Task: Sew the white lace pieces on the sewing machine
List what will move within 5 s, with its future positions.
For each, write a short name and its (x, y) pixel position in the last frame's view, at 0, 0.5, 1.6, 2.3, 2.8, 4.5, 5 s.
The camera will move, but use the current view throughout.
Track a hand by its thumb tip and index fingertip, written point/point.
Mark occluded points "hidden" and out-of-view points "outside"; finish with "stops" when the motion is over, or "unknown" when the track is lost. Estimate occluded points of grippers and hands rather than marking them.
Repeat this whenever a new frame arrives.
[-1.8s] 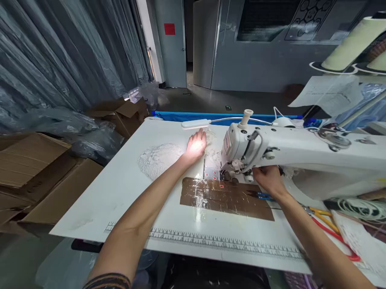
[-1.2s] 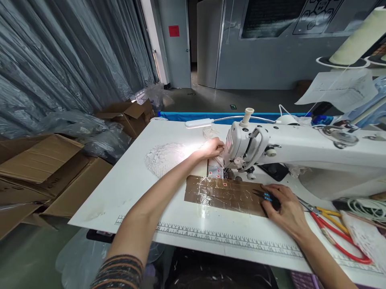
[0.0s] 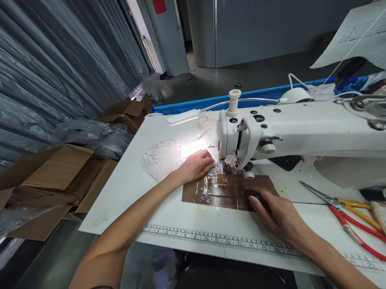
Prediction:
blue thread snips: (255, 194) (221, 178) (222, 196) (279, 194) stops
white lace piece: (215, 165) (206, 178) (203, 216) (211, 226) (207, 226) stops
white lace piece: (203, 147) (196, 162) (202, 181) (204, 182) (201, 188) (205, 185) (205, 183)
chain of white lace pieces: (207, 126) (207, 126) (204, 144) (205, 134) stops
left hand: (214, 166)/(213, 166) (212, 186)/(209, 189) (231, 240)/(235, 232) (221, 166)/(224, 165) (225, 174)/(221, 171) (219, 164)/(223, 168) (215, 158)/(218, 161)
right hand: (253, 201)/(247, 193) (234, 185)/(224, 175) (221, 192)/(236, 206) (227, 200)/(220, 188) (215, 204)/(210, 190) unknown

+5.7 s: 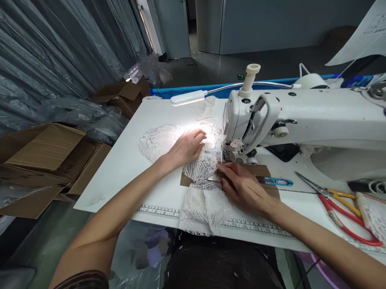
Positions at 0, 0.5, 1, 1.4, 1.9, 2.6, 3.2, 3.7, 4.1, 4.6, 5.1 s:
white lace piece: (204, 208) (204, 208) (204, 208) (204, 208) (204, 208) (204, 208) (216, 183) (209, 171) (214, 170) (212, 167) (213, 167)
white lace piece: (202, 166) (214, 169) (214, 168) (216, 170) (216, 168) (212, 145) stops
left hand: (205, 146)/(208, 143) (219, 165)/(223, 158) (219, 161)/(223, 155) (219, 163)/(220, 165) (219, 164)/(221, 163) (210, 150)/(215, 142) (216, 179)/(217, 168) (229, 190)/(227, 177) (212, 170)/(221, 174) (221, 169)/(217, 161) (221, 172)/(218, 162)
right hand: (227, 183)/(216, 168) (230, 175)/(222, 165) (228, 171)/(223, 162) (230, 173)/(224, 162) (231, 172)/(225, 162) (235, 174)/(227, 166) (233, 208)/(221, 198) (270, 183)/(260, 172) (230, 178)/(220, 164) (225, 171)/(223, 171) (227, 165)/(229, 168)

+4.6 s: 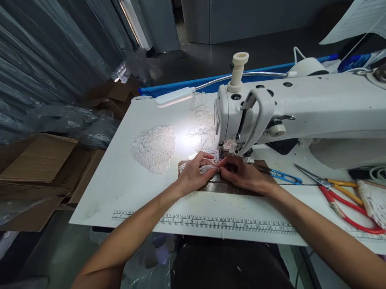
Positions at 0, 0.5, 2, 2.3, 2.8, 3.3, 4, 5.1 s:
white lace piece: (208, 168) (210, 168) (207, 202) (206, 204) (211, 205) (212, 202) (216, 204) (214, 205)
left hand: (217, 169)/(213, 161) (217, 172)/(214, 162) (211, 206)/(208, 194) (211, 201)/(209, 197) (214, 197)/(211, 197) (214, 195)/(204, 186) (217, 202)/(211, 186) (216, 211)/(214, 193)
right hand: (221, 172)/(220, 170) (224, 164)/(226, 167) (236, 198)/(237, 195) (213, 208)/(209, 202) (214, 199)/(217, 203) (217, 199)/(219, 202) (228, 194)/(225, 202) (225, 201)/(225, 206)

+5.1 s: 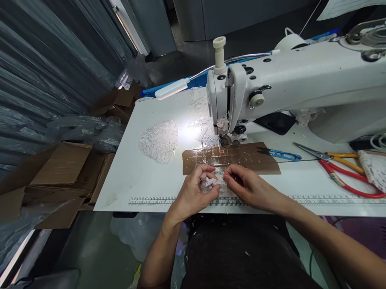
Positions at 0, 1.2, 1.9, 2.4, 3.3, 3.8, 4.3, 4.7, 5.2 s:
left hand: (218, 188)/(215, 172) (228, 196)/(220, 177) (217, 182)/(206, 166) (209, 170)/(200, 161) (218, 173)/(215, 172) (210, 169)/(207, 170) (218, 178)/(211, 170) (216, 180)/(214, 174) (219, 184)/(215, 179)
right hand: (225, 178)/(226, 183) (231, 177)/(232, 182) (219, 181)/(221, 185) (216, 182)/(219, 188) (219, 176)/(219, 180) (225, 174)/(224, 181) (221, 184)/(224, 189) (223, 179)/(225, 183) (223, 171)/(225, 177)

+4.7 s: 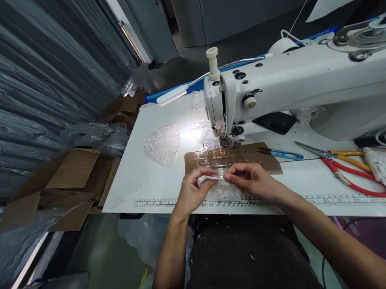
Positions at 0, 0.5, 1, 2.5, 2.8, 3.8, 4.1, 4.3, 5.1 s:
white lace piece: (221, 188) (222, 189) (205, 167) (216, 168) (217, 169) (220, 171) (218, 170) (215, 170) (218, 178)
left hand: (217, 181)/(215, 175) (220, 185)/(216, 180) (208, 172)/(199, 162) (216, 153)/(211, 149) (215, 153)/(210, 147) (218, 161)/(215, 151) (218, 159)/(212, 149) (218, 159)/(212, 148) (223, 166)/(221, 156)
right hand: (223, 180)/(225, 184) (223, 172)/(226, 178) (236, 213)/(238, 206) (218, 152)/(220, 160) (226, 149)/(224, 149) (223, 154)/(225, 162) unknown

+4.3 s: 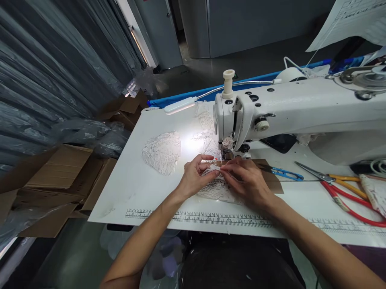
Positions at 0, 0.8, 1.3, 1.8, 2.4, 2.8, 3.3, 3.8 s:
white lace piece: (217, 185) (220, 193) (216, 194) (222, 199) (225, 201) (221, 202) (222, 204) (225, 205)
left hand: (221, 173)/(215, 161) (226, 181)/(224, 170) (226, 178)/(219, 183) (218, 175)/(220, 182) (224, 184)/(222, 184) (217, 179)/(216, 178) (223, 189)/(219, 176) (222, 192)/(221, 175)
right hand: (225, 175)/(222, 170) (228, 172)/(227, 174) (224, 175)/(225, 178) (230, 183)/(231, 188) (222, 190)/(221, 187) (220, 186)/(222, 192) (221, 188)/(224, 198) (227, 190)/(227, 192)

